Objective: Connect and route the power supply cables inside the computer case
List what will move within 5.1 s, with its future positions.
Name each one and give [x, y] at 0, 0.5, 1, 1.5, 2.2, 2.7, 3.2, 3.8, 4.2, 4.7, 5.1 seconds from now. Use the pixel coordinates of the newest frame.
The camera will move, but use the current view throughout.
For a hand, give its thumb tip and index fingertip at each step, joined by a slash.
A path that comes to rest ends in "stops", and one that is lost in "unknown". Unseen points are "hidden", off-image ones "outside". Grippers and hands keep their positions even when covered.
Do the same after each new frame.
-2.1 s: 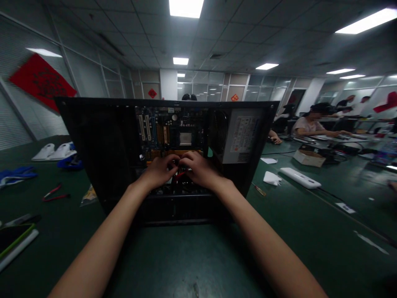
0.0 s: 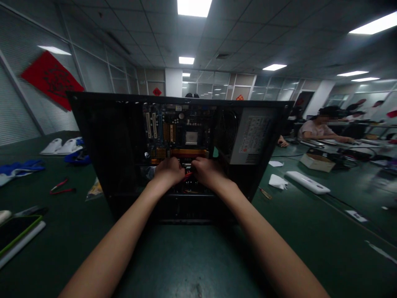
multicolored power cable bundle: [188, 175] [188, 174] [188, 173] [187, 172] [190, 174] [194, 180] [203, 184] stops
left hand: [184, 170]/[181, 172] [183, 169]/[181, 172] [184, 168]/[181, 172] [182, 168]/[183, 175] [191, 172]/[182, 177] [189, 172]/[183, 175] [195, 182]/[188, 184] outside/[146, 270] outside/[143, 285] outside/[143, 288] outside/[142, 290]
right hand: [196, 170]/[194, 170] [196, 170]/[194, 170] [196, 170]/[193, 170] [195, 168]/[191, 168] [193, 168]/[191, 167] [209, 199]/[208, 186] [215, 262]/[212, 241] outside/[219, 273] outside/[220, 278] outside/[222, 284] outside/[222, 285]

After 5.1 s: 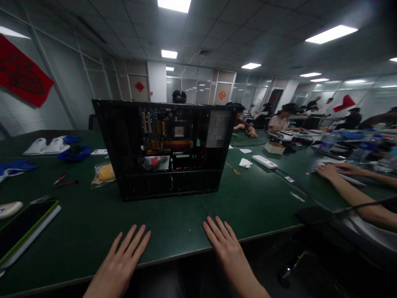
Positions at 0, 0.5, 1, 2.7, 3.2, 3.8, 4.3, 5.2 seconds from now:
multicolored power cable bundle: [187, 168] [187, 168] [187, 168] [183, 165] [174, 151] [173, 156] [175, 162] [177, 162]
left hand: [121, 265]/[150, 237] [109, 227]/[110, 213] unknown
right hand: [220, 242]/[203, 224] [217, 200]/[221, 187] [217, 206]/[220, 194] [175, 168]/[174, 167] [183, 144]/[177, 139] [180, 151]/[175, 144] [181, 157]/[176, 155] [184, 157]/[184, 157]

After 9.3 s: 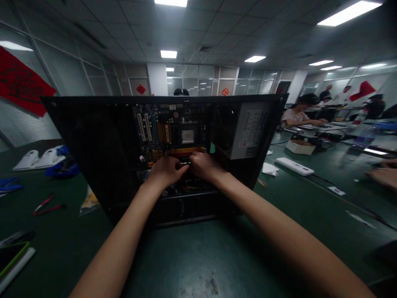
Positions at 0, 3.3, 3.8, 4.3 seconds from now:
multicolored power cable bundle: [188, 168] [194, 186] [184, 185] [186, 184]
left hand: [186, 167]/[180, 171] [175, 167]/[184, 168] [167, 164]/[174, 167] [168, 166]/[178, 165]

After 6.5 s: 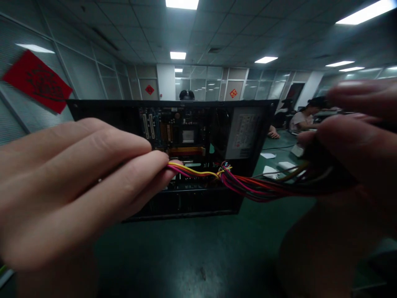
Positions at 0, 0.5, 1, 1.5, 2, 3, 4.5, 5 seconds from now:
multicolored power cable bundle: hidden [209, 187] [181, 178] [181, 175] [183, 173] stops

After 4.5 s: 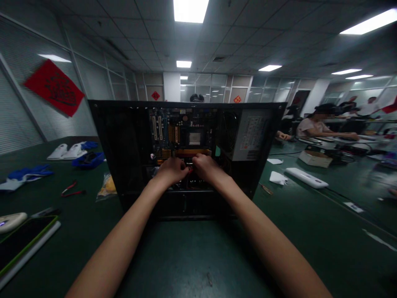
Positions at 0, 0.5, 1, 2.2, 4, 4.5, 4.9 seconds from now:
black open computer case: [187, 161] [187, 161] [187, 161] [187, 161] [195, 141] [184, 117] [179, 133]
multicolored power cable bundle: [189, 171] [188, 171] [188, 171] [191, 175] [212, 164] stops
left hand: [189, 168]/[186, 173] [188, 168]/[186, 173] [190, 168]/[186, 173] [188, 168]/[180, 168] [131, 159]/[126, 148] [137, 172]/[142, 168] [130, 184]/[129, 183]
right hand: [197, 166]/[194, 166] [197, 166]/[193, 165] [196, 165]/[194, 165] [200, 168]/[195, 166] [275, 145]/[271, 142] [310, 62]/[301, 59] [275, 104]/[266, 98]

